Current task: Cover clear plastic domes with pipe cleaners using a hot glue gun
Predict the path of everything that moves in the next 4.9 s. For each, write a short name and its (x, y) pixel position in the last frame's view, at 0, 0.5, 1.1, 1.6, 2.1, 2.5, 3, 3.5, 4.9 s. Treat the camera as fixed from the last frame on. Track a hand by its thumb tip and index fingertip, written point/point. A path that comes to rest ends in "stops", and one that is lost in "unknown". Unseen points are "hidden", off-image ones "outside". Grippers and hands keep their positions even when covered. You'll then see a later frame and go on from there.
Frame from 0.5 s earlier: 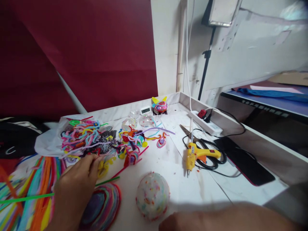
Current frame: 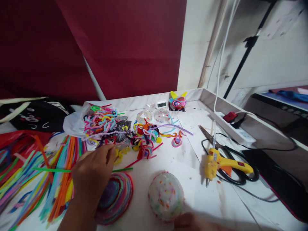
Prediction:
clear plastic dome with colored specks: (166, 196) (166, 196) (166, 196) (168, 195) (170, 190) (170, 183) (169, 184) (170, 184) (174, 183)
left hand: (112, 149)/(112, 146) (113, 147)/(111, 151) (137, 164)/(143, 156) (173, 215)/(167, 175) (170, 202)/(169, 168) (167, 193)/(169, 167) (160, 191)/(171, 172) (162, 192)/(172, 173) (162, 192)/(175, 178)

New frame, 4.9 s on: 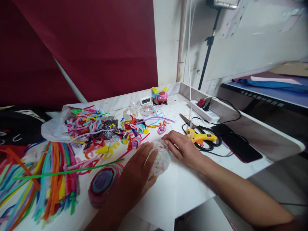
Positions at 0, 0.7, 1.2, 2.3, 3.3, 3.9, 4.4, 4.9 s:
clear plastic dome with colored specks: (158, 158) (163, 162) (162, 172) (160, 173) stops
left hand: (150, 169)/(158, 154) (152, 172)/(164, 158) (160, 190)/(160, 156) (120, 147)/(123, 145) unknown
right hand: (166, 142)/(162, 143) (165, 145)/(166, 150) (167, 142)/(165, 145) (165, 154)/(160, 158) (164, 159)/(160, 163) (164, 159)/(160, 164) (163, 160)/(160, 165) (162, 162)/(160, 167)

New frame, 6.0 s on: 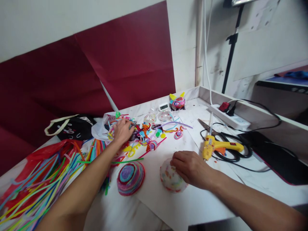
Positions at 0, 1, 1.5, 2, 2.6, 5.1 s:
dome covered in striped pipe cleaners: (130, 177) (130, 177) (130, 177) (132, 178) (129, 179) (123, 181)
dark purple tassel: hidden (143, 132) (162, 157) stops
left hand: (133, 126)/(133, 125) (150, 120)/(147, 126) (174, 150)/(169, 154) (133, 168)/(131, 158) (131, 189)/(124, 165) unknown
right hand: (175, 164)/(175, 170) (181, 154)/(171, 150) (177, 153)/(173, 153) (177, 154)/(175, 155) (176, 156)/(174, 157) (175, 156)/(172, 157)

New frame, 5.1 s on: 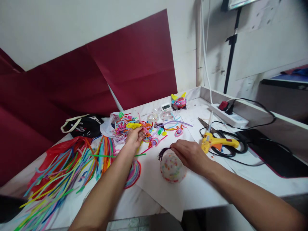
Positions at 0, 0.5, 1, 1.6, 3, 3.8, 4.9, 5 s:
dark purple tassel: (163, 152) (167, 143) (166, 152) stops
yellow pipe cleaner ear shape: hidden hidden hidden (150, 138) (149, 137) hidden (161, 134) (161, 135)
right hand: (173, 149)/(171, 151) (175, 145)/(174, 146) (160, 138)/(157, 133) (158, 120)/(161, 124) (169, 119)/(170, 123) (169, 129)/(174, 131) (180, 132)/(177, 135) (180, 133)/(177, 135)

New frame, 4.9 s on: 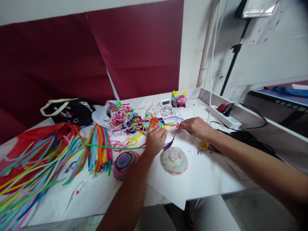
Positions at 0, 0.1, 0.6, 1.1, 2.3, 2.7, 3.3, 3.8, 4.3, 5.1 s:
yellow pipe cleaner ear shape: (164, 128) (164, 128) (163, 129) (163, 129) (143, 137) (147, 139) (152, 142) hidden hidden hidden
tangle of multicolored pipe cleaner pieces: (154, 124) (154, 124) (154, 125) (154, 125) (150, 128) (151, 125) (152, 125) (152, 127) (153, 130) (153, 133)
lavender pipe cleaner: hidden hidden hidden hidden hidden hidden (123, 131) (123, 131) (123, 131) (129, 126)
left hand: (167, 131)/(168, 135) (167, 132)/(169, 135) (165, 131)/(166, 134) (163, 130)/(164, 129) (168, 135)/(167, 140) (150, 124)/(153, 126) (147, 123)/(149, 125) (148, 123)/(150, 122) (155, 128)/(149, 127) unknown
right hand: (183, 127)/(180, 130) (183, 128)/(179, 130) (184, 130)/(182, 133) (180, 131)/(177, 134) (144, 123)/(145, 120) (150, 119)/(152, 119) (156, 128)/(155, 128) (158, 131)/(158, 134) (148, 125)/(147, 126) (144, 124)/(145, 127)

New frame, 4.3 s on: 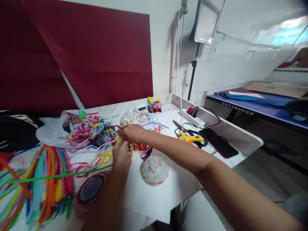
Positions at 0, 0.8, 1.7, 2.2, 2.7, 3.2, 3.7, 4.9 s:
tangle of multicolored pipe cleaner pieces: (130, 141) (130, 145) (127, 134) stops
lavender pipe cleaner: (94, 147) (99, 141) (143, 132) (151, 128) (152, 142) (156, 134) (163, 131) (169, 123)
right hand: (123, 136)/(122, 138) (118, 137)/(118, 139) (159, 130)/(162, 132) (162, 132)/(164, 134) (162, 134)/(163, 137) (168, 126)/(170, 130) (174, 120)/(176, 124) (171, 121)/(173, 120)

